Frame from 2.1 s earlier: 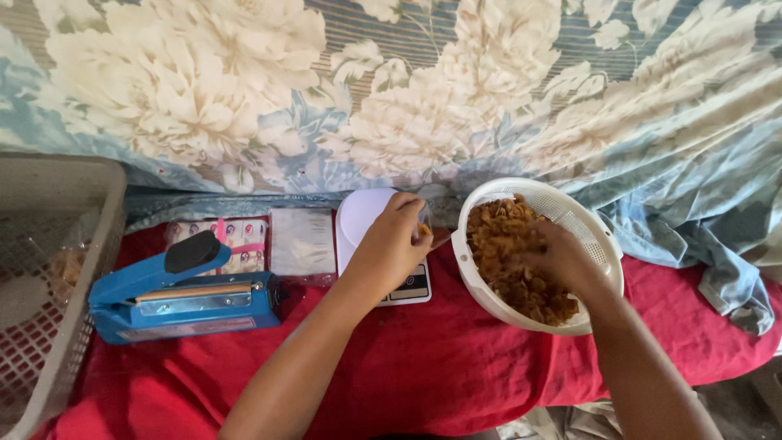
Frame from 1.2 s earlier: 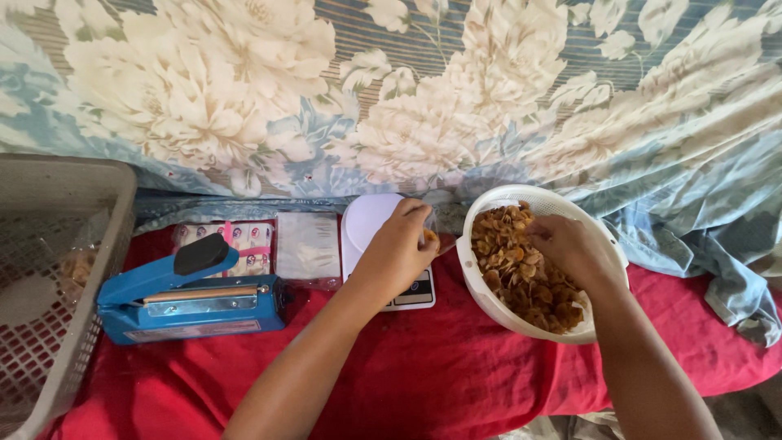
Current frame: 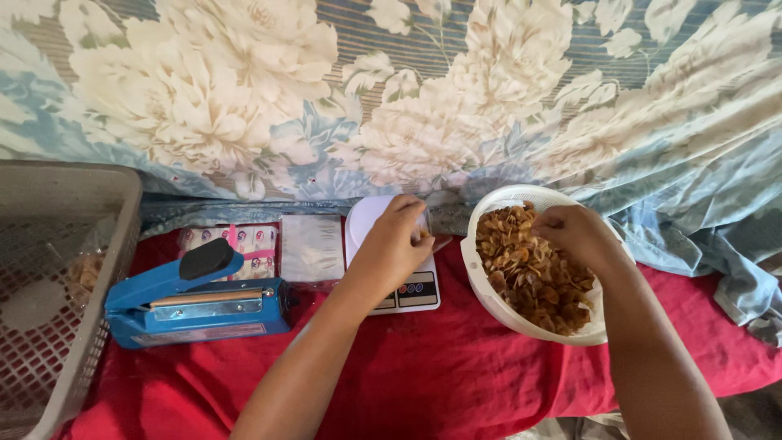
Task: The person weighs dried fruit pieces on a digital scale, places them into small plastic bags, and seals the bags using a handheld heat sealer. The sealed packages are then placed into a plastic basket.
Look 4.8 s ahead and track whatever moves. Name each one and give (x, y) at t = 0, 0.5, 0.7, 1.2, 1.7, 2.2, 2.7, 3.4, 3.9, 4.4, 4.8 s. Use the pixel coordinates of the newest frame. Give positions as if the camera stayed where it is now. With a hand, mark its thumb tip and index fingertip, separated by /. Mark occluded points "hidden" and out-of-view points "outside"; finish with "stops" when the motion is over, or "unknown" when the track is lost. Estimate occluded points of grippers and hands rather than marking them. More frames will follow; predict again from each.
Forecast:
small clear plastic bag of dried fruit: (426, 235) (430, 238) (431, 237) (433, 240) (409, 227) (411, 203) (406, 230) (394, 226) (407, 221) (424, 239) (408, 227)
dried fruit piece: hidden (516, 215) (529, 223) (446, 225) hidden hidden hidden hidden hidden hidden hidden
left hand: (431, 239)/(426, 205) (433, 242)/(429, 209) (432, 241)/(429, 209) (431, 247)/(430, 218) (399, 202)/(410, 199) (409, 189)/(405, 186) (404, 248)/(404, 244) (399, 282)/(411, 272) (402, 214)/(405, 208) (407, 227)/(429, 219) (398, 214)/(413, 198)
right hand: (537, 231)/(535, 229) (524, 214)/(521, 210) (532, 225)/(531, 218) (465, 227)/(459, 218) (452, 229)/(451, 230) (432, 213)/(431, 211) (459, 247)/(454, 238) (551, 249)/(542, 238) (525, 252)/(524, 243) (435, 219)/(436, 211) (515, 228)/(508, 212)

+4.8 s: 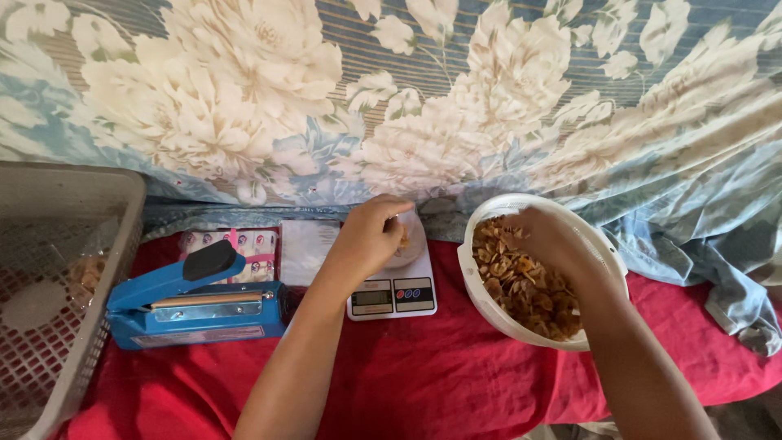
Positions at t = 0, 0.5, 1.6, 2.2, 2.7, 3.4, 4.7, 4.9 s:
small clear plastic bag of dried fruit: (406, 238) (418, 249) (431, 246) (418, 238) (418, 241) (418, 240) (426, 248) (427, 247)
dried fruit piece: hidden hidden hidden hidden hidden hidden (482, 210) (429, 230)
left hand: (396, 225)/(411, 209) (408, 233)/(421, 218) (418, 234)/(430, 218) (406, 224)/(417, 205) (405, 230)/(415, 212) (404, 229)/(414, 210) (413, 233)/(423, 216) (413, 237)/(422, 223)
right hand: (513, 238)/(505, 222) (498, 213)/(493, 207) (496, 225)/(502, 214) (522, 246)/(521, 235) (531, 230)/(531, 227) (516, 214)/(518, 210) (489, 215)/(486, 206) (446, 225)/(436, 211)

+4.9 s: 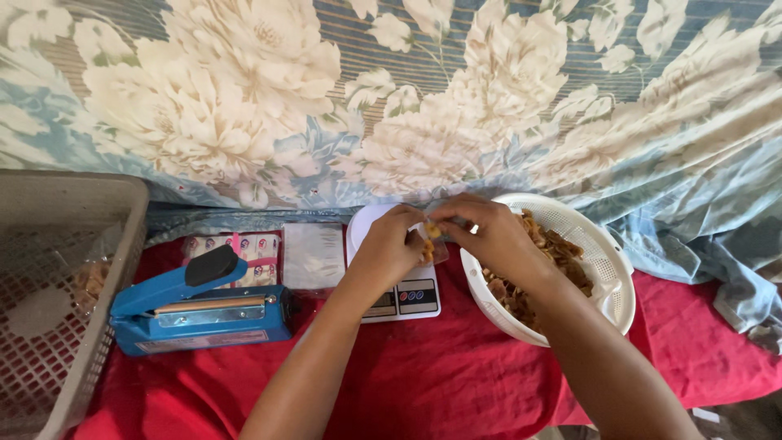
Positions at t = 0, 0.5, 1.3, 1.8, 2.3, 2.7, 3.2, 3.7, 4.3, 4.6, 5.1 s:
small clear plastic bag of dried fruit: (430, 247) (426, 237) (429, 250) (411, 211) (394, 232) stops
left hand: (416, 237)/(425, 223) (412, 228)/(421, 207) (414, 241)/(427, 229) (400, 217)/(409, 201) (381, 263)/(404, 251) (376, 259)/(394, 244) (388, 275)/(405, 248) (388, 274)/(404, 243) (383, 272)/(400, 244) (382, 272)/(398, 244) (366, 264)/(374, 247)
right hand: (449, 224)/(439, 210) (535, 237)/(535, 231) (443, 228)/(433, 216) (446, 224)/(429, 211) (461, 253)/(451, 247) (504, 232)/(504, 224) (512, 281)/(506, 272) (543, 254)/(541, 249) (539, 266)/(537, 261) (532, 263)/(536, 260) (413, 263)/(408, 258)

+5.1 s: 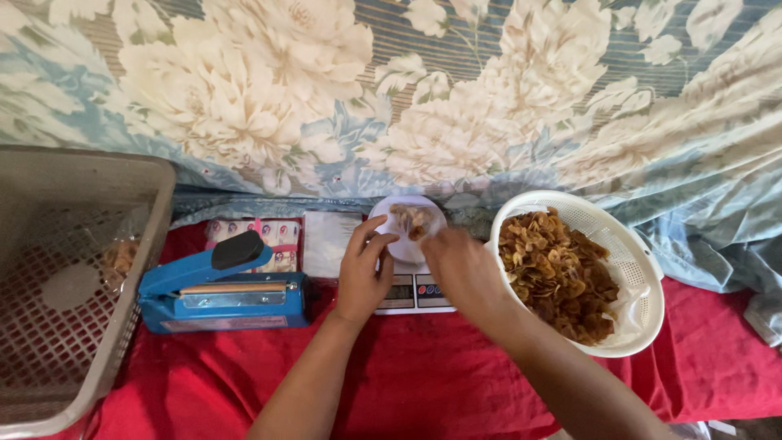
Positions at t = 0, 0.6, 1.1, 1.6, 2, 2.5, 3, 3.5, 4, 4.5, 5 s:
small clear plastic bag of dried fruit: (412, 221) (412, 221) (413, 224) (422, 247) (453, 236) (427, 223) (437, 248) (427, 226) (423, 238) (418, 218) (410, 220)
left hand: (385, 253)/(394, 236) (390, 256)/(400, 243) (398, 271)/(420, 242) (390, 251)/(398, 237) (429, 245)/(420, 240) (434, 206)/(414, 222) (422, 237)/(433, 223) (423, 232)/(424, 210) (412, 240)/(401, 237) (400, 232)/(408, 226) (407, 250)/(424, 245)
right hand: (433, 254)/(428, 249) (475, 235)/(472, 226) (443, 272)/(426, 254) (457, 244)/(459, 240) (483, 231)/(478, 220) (559, 257)/(556, 247) (526, 238)/(530, 225) (453, 225)/(442, 217) (450, 241)/(433, 236) (446, 233)/(430, 209) (459, 252)/(447, 246)

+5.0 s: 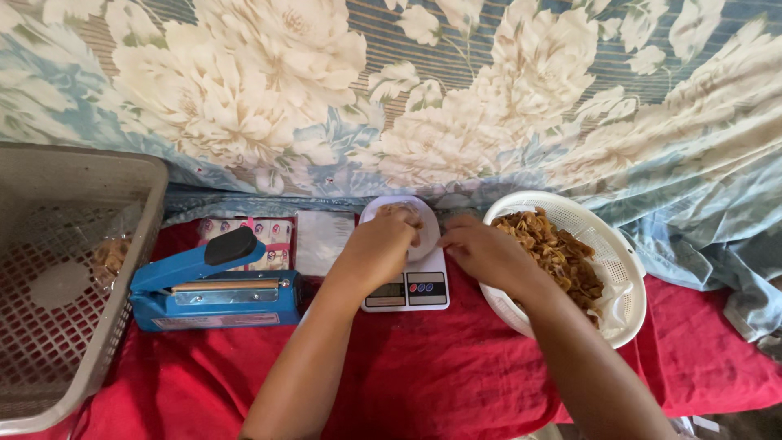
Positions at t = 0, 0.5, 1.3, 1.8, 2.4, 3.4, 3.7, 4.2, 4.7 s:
small clear plastic bag of dried fruit: (403, 219) (408, 218) (413, 271) (413, 240) (398, 186) (419, 179) (412, 187) (427, 185) (439, 184)
left hand: (400, 247)/(417, 243) (383, 244)/(407, 234) (397, 235)/(384, 228) (395, 234)/(382, 226) (392, 174)/(376, 126) (396, 164)/(403, 162) (394, 164)/(400, 162) (391, 164)/(398, 163) (408, 190)/(404, 180)
right hand: (451, 251)/(439, 245) (494, 234)/(481, 217) (436, 247)/(448, 241) (441, 226)/(446, 224) (428, 188)/(421, 171) (459, 163)/(447, 159) (445, 165)/(435, 160) (469, 164)/(459, 162) (485, 161)/(477, 156)

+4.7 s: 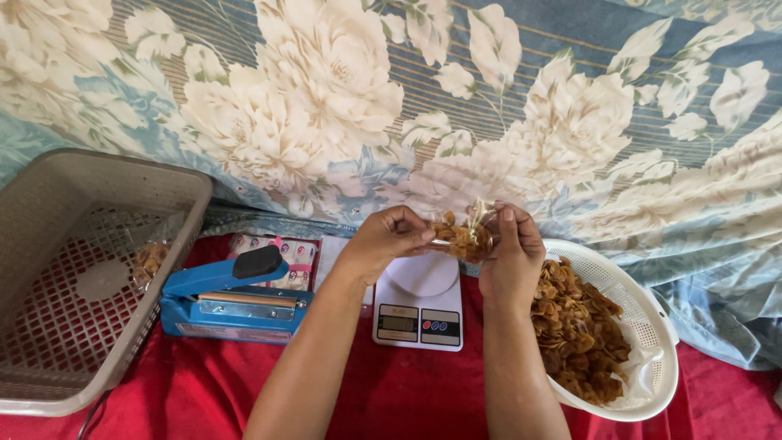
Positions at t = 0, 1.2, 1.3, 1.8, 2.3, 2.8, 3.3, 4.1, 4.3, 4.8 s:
small clear plastic bag of dried fruit: (462, 230) (417, 217) (422, 223) (417, 239) (377, 266) (385, 260) (216, 311) (230, 314) (227, 316) (219, 321)
left hand: (430, 232)/(428, 222) (391, 190)/(400, 186) (400, 192)/(409, 188) (403, 208)/(415, 209) (355, 231)/(366, 230) (326, 296)/(323, 267) (225, 340)/(221, 315) (239, 319)/(222, 305) (238, 318)/(221, 305) (236, 318)/(204, 305)
right hand: (509, 212)/(502, 207) (471, 220)/(463, 222) (463, 224)/(455, 220) (457, 213)/(448, 213) (414, 233)/(400, 227) (384, 230)/(379, 228) (254, 320)/(234, 310) (270, 303)/(245, 282) (237, 296)/(213, 278) (241, 312)/(198, 295)

